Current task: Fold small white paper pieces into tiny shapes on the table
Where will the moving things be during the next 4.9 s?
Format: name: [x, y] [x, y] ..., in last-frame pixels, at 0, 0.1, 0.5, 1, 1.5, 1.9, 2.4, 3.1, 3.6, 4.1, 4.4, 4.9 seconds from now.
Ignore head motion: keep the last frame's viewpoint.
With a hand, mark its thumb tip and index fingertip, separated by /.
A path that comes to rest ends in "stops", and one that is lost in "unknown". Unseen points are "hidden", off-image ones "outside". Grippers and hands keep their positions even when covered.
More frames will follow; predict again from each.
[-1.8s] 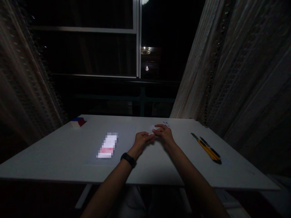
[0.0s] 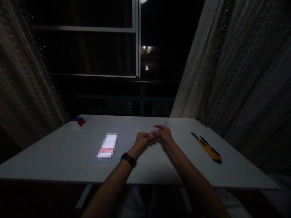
small folded white paper: [154, 130] [154, 130] [154, 132] [153, 134] [153, 134] [153, 134] [153, 133] [154, 131] [152, 133] stops
left hand: [156, 136]/[155, 138] [155, 136]/[154, 138] [157, 137]/[154, 141] [156, 138]/[153, 141] [157, 138]/[151, 141] [158, 139]/[152, 140] [156, 138]/[152, 139] [153, 134]/[150, 132] [150, 131]/[148, 130] [150, 131]/[149, 132] [149, 130]/[149, 135] [149, 130]/[148, 137]
right hand: [151, 132]/[154, 128] [152, 132]/[153, 127] [152, 131]/[154, 127] [151, 133]/[153, 129] [153, 131]/[153, 129] [151, 132]/[154, 128] [153, 131]/[154, 127] [156, 130]/[157, 128] [151, 135]/[154, 136] [152, 137]/[153, 136] [151, 137]/[151, 136] [150, 141]/[149, 137]

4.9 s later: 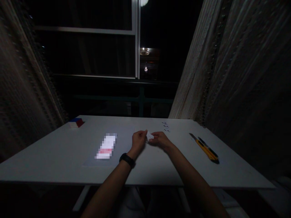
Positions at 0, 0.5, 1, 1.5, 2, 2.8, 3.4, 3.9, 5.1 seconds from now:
left hand: [148, 131]/[147, 137] [150, 132]/[150, 135] [149, 131]/[150, 137] [148, 135]/[148, 134] [149, 137]/[149, 133] [150, 136]/[149, 132] [151, 137]/[149, 133] [149, 135]/[148, 132] [149, 134]/[147, 130]
right hand: [149, 141]/[148, 138] [149, 137]/[148, 136] [150, 135]/[151, 139] [152, 135]/[151, 138] [153, 136]/[151, 138] [152, 137]/[150, 136] [152, 134]/[151, 136] stops

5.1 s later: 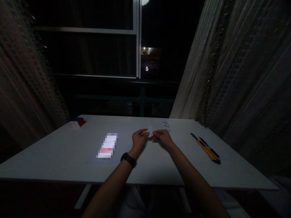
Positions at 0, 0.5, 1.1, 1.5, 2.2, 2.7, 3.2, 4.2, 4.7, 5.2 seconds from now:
small folded white paper: [150, 131] [151, 133] [151, 132] [153, 134] [153, 138] [153, 139] [153, 136] [153, 140] stops
left hand: [150, 134]/[148, 130] [152, 135]/[150, 133] [153, 135]/[151, 132] [152, 135]/[151, 133] [154, 136]/[153, 137] [153, 135]/[154, 137] [154, 136]/[152, 134] [154, 138]/[152, 139] [155, 138]/[152, 141] [154, 138]/[152, 141]
right hand: [152, 133]/[152, 135] [153, 134]/[153, 135] [153, 133]/[153, 134] [154, 134]/[155, 126] [153, 135]/[152, 133] [154, 136]/[153, 135] [155, 133]/[154, 130] [153, 134]/[153, 134] stops

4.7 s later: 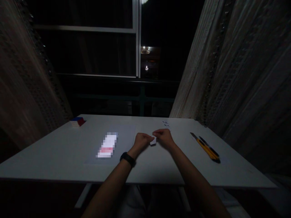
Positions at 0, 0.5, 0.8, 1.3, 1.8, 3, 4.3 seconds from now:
small folded white paper: [153, 140] [153, 141] [152, 136] [150, 135] [151, 134] [150, 134] [148, 138]
left hand: [155, 138]/[152, 140] [154, 138]/[152, 141] [151, 133]/[150, 137] [150, 133]/[149, 135] [151, 133]/[150, 134] [151, 132]/[149, 134] [149, 131]/[148, 132]
right hand: [153, 135]/[153, 134] [153, 134]/[152, 133] [152, 132]/[153, 137] [151, 133]/[153, 138] [151, 132]/[153, 137] [151, 132]/[153, 137] [148, 136]/[150, 141]

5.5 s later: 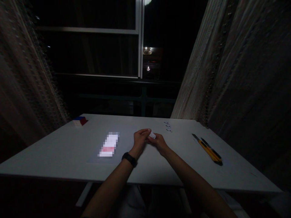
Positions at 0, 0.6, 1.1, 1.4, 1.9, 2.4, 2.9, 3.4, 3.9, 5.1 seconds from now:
right hand: [148, 138]/[148, 138] [148, 139]/[149, 140] [148, 139]/[148, 139] [148, 139]/[148, 138] [148, 139]/[148, 137] [148, 139]/[151, 135] [150, 139]/[153, 133] [150, 141]/[153, 133] [152, 135]/[153, 137] [153, 133]/[153, 136]

